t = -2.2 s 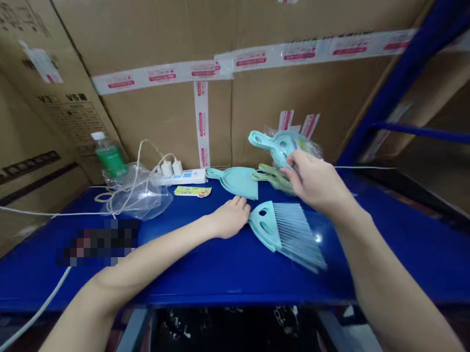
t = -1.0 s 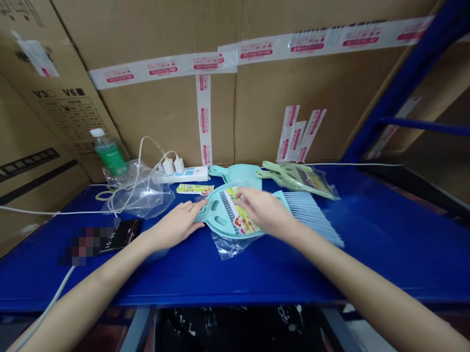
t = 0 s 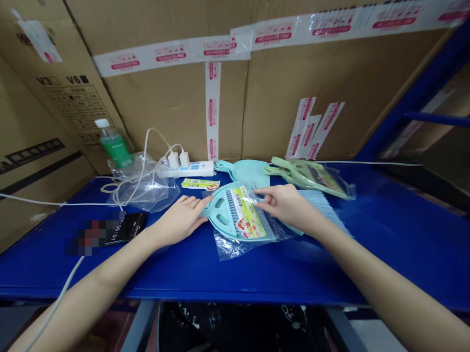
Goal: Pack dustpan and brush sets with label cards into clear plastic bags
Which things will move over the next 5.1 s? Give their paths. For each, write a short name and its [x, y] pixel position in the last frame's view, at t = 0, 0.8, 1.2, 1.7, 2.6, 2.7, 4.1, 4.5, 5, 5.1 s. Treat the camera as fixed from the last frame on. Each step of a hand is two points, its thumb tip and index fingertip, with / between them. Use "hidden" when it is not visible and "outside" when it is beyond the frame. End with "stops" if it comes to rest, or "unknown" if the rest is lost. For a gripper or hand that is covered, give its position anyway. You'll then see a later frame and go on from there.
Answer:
light blue dustpan: [239, 216] [236, 222] [232, 231] [228, 236] [235, 221] [236, 213] hidden [243, 165] [245, 189] [239, 211]
light blue hand brush: [231, 211] [229, 217] [228, 222] [225, 226] [228, 213] [229, 205] hidden [241, 163] [240, 183] [233, 207]
clear plastic bag: [248, 229] [241, 233] [250, 237] [247, 241] [246, 227] [243, 218] [154, 172] [155, 178] [149, 173] [151, 175]
yellow label card: [248, 214] [247, 220] [269, 198] [200, 180] [196, 184] stops
left hand: [209, 216]/[213, 200] [206, 215]/[213, 200] [202, 217]/[213, 204] [199, 220]/[214, 218] [208, 229]/[223, 227] [207, 224]/[221, 220] [150, 183]/[155, 178] [163, 201]/[160, 179] [151, 185]/[159, 166] [140, 177]/[140, 156]
right hand: [257, 203]/[250, 196] [243, 212]/[246, 198] [268, 189]/[257, 176] [207, 177]/[193, 162] [247, 209]/[256, 207] [241, 204]/[251, 197] unknown

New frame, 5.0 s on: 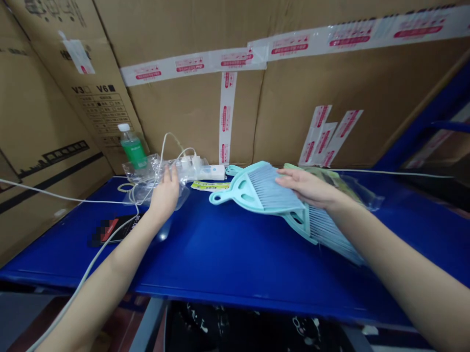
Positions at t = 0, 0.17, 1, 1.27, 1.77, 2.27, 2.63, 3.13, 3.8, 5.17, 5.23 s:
light blue dustpan: [258, 194] [252, 215] [243, 235] stops
light blue hand brush: [254, 188] [247, 211] [232, 230] stops
clear plastic bag: [165, 174] [168, 176] [175, 188] [175, 187] [164, 171] [158, 180] [156, 178] [163, 185] [156, 150] [151, 184] [152, 187]
bunch of clear plastic bags: [145, 184] [145, 184] [145, 184] [145, 184] [145, 184] [145, 184] [147, 186] [171, 197] [160, 164] [149, 193] [149, 196]
left hand: [167, 186]/[174, 167] [158, 178]/[158, 158] [171, 199]/[177, 195] [174, 203]/[183, 197] [159, 196]/[160, 193] [154, 192]/[156, 185] [157, 192]/[160, 184] [158, 194]/[162, 186] [183, 194]/[188, 185] [193, 204]/[196, 205] [193, 204]/[196, 206]
right hand: [270, 180]/[261, 174] [260, 196]/[252, 187] [209, 193]/[200, 171] [197, 182]/[191, 176] [191, 160]/[189, 162] unknown

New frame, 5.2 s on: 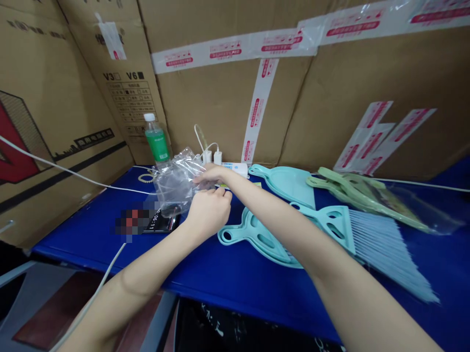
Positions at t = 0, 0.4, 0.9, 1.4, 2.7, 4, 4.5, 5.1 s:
light blue dustpan: [273, 245] [273, 245] [273, 245] [289, 235] [292, 171] [328, 182] [312, 178] [312, 178]
light blue hand brush: [267, 241] [267, 241] [267, 241] [288, 230] [408, 210] [397, 235] stops
clear plastic bag: [180, 179] [167, 154] [176, 168] [185, 184] stops
bunch of clear plastic bags: [175, 188] [162, 168] [171, 180] [181, 191] stops
light green dustpan: [363, 192] [363, 192] [363, 192] [363, 192] [363, 192] [382, 188] [397, 195] [309, 188]
green brush with grey bristles: hidden hidden hidden hidden hidden [394, 188] [405, 195] [304, 181]
clear plastic bag: [408, 204] [408, 204] [408, 204] [408, 204] hidden [406, 194] [414, 203] [323, 190]
yellow label card: hidden hidden hidden hidden hidden hidden [418, 191] [346, 179]
left hand: [219, 201]/[221, 204] [219, 203]/[221, 204] [219, 203]/[220, 206] [264, 259]/[255, 215] [257, 172]/[257, 161] [291, 176]/[300, 178] [371, 192]/[375, 181] [294, 197]/[298, 194]
right hand: [189, 186]/[195, 182] [184, 163]/[182, 159] unknown

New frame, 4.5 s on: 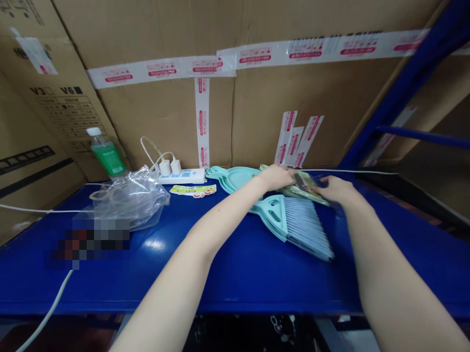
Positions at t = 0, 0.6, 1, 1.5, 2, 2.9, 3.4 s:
light blue hand brush: [284, 216] [284, 216] [284, 216] [284, 216] [284, 216] [287, 215] [310, 216]
stacked light blue hand brushes: [283, 228] [283, 228] [283, 228] [283, 228] [283, 228] [286, 231] [314, 227]
light green dustpan: [303, 185] [238, 188] [222, 208] [208, 227] [207, 233] [204, 237] [204, 235]
green brush with grey bristles: [307, 184] [234, 183] [217, 203] [209, 222] [207, 229] [202, 231] [202, 230]
clear plastic bag: [314, 189] [249, 189] [231, 212] [222, 231] [217, 237] stops
yellow label card: [307, 181] [253, 179] [234, 198] [241, 169] [190, 191] stops
left hand: [288, 185]/[291, 175] [222, 198]/[229, 194] [195, 217]/[211, 215] [201, 245]/[201, 246] [196, 252]/[198, 253] [181, 253]/[191, 259] [174, 248]/[189, 252]

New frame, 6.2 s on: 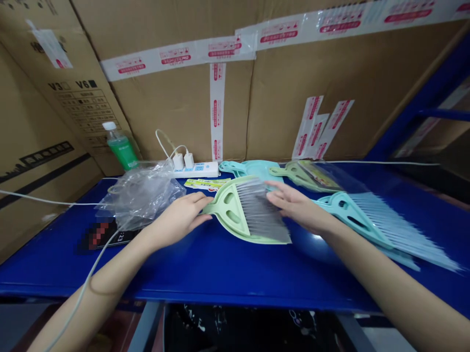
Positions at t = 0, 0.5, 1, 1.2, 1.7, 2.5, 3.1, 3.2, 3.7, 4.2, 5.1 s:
light green dustpan: [246, 212] [250, 204] [252, 168] [252, 169] [261, 172] [269, 176] stops
green brush with grey bristles: [242, 207] [247, 214] [327, 173] [347, 188] [363, 216] stops
light green dustpan: [305, 175] [305, 175] [305, 175] [305, 175] [305, 175] [303, 171] [278, 167] [264, 179] [237, 229] [236, 228] [231, 234]
green brush with grey bristles: [310, 174] [310, 174] [310, 174] [310, 174] [310, 174] [307, 170] [275, 162] [261, 175] [230, 222] [229, 225] [227, 230]
clear plastic bag: [330, 177] [330, 177] [330, 177] [330, 177] [330, 177] [322, 167] [296, 168] [280, 181] [251, 236] [246, 235] [245, 239]
yellow label card: [320, 175] [320, 175] hidden hidden hidden hidden [299, 157] [284, 170] [243, 222] [244, 226] [210, 180]
left hand: [211, 214]/[214, 202] [222, 219]/[225, 205] [221, 171]/[223, 164] [230, 161]/[230, 162] [238, 159]/[241, 159] [291, 172]/[292, 162] [248, 167]/[253, 155] [232, 182]/[239, 169] [202, 218]/[216, 206] [200, 225]/[216, 217] [191, 222]/[208, 218]
right hand: [262, 194]/[253, 185] [236, 241]/[248, 240] [311, 189]/[318, 199] [334, 194]/[345, 209] [333, 183]/[334, 189] [312, 173]/[308, 180] [307, 164]/[298, 157] [295, 169]/[283, 166] [246, 208]/[259, 214] [242, 220]/[233, 206] [219, 173]/[207, 174]

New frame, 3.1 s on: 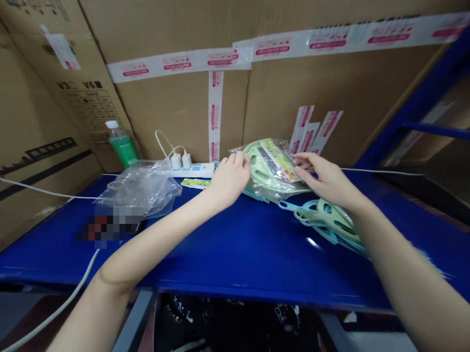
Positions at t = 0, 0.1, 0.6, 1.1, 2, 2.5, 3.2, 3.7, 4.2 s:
light green dustpan: [268, 170] [255, 181] [227, 226] [226, 226] [221, 231] [222, 231] [228, 213] [231, 197] [248, 183]
green brush with grey bristles: [265, 165] [252, 177] [221, 220] [220, 222] [218, 227] [218, 227] [223, 208] [229, 192] [246, 179]
clear plastic bag: [279, 171] [264, 183] [236, 231] [233, 231] [232, 235] [232, 235] [236, 215] [226, 196] [114, 147]
yellow label card: [279, 161] [264, 172] [227, 217] [229, 221] [201, 179] [187, 182] stops
left hand: [239, 169]/[244, 158] [223, 182]/[231, 170] [194, 214]/[209, 204] [192, 221]/[208, 214] [184, 218]/[201, 216] [185, 221]/[203, 211] [183, 211]/[210, 197] [194, 212]/[215, 210] [126, 177]/[143, 164]
right hand: [292, 168]/[286, 162] [281, 173]/[272, 169] [236, 207]/[246, 212] [231, 218]/[225, 205] [213, 173]/[202, 174] [220, 180]/[212, 183] [233, 204]/[239, 201] [246, 191]/[238, 180] [261, 178]/[254, 168]

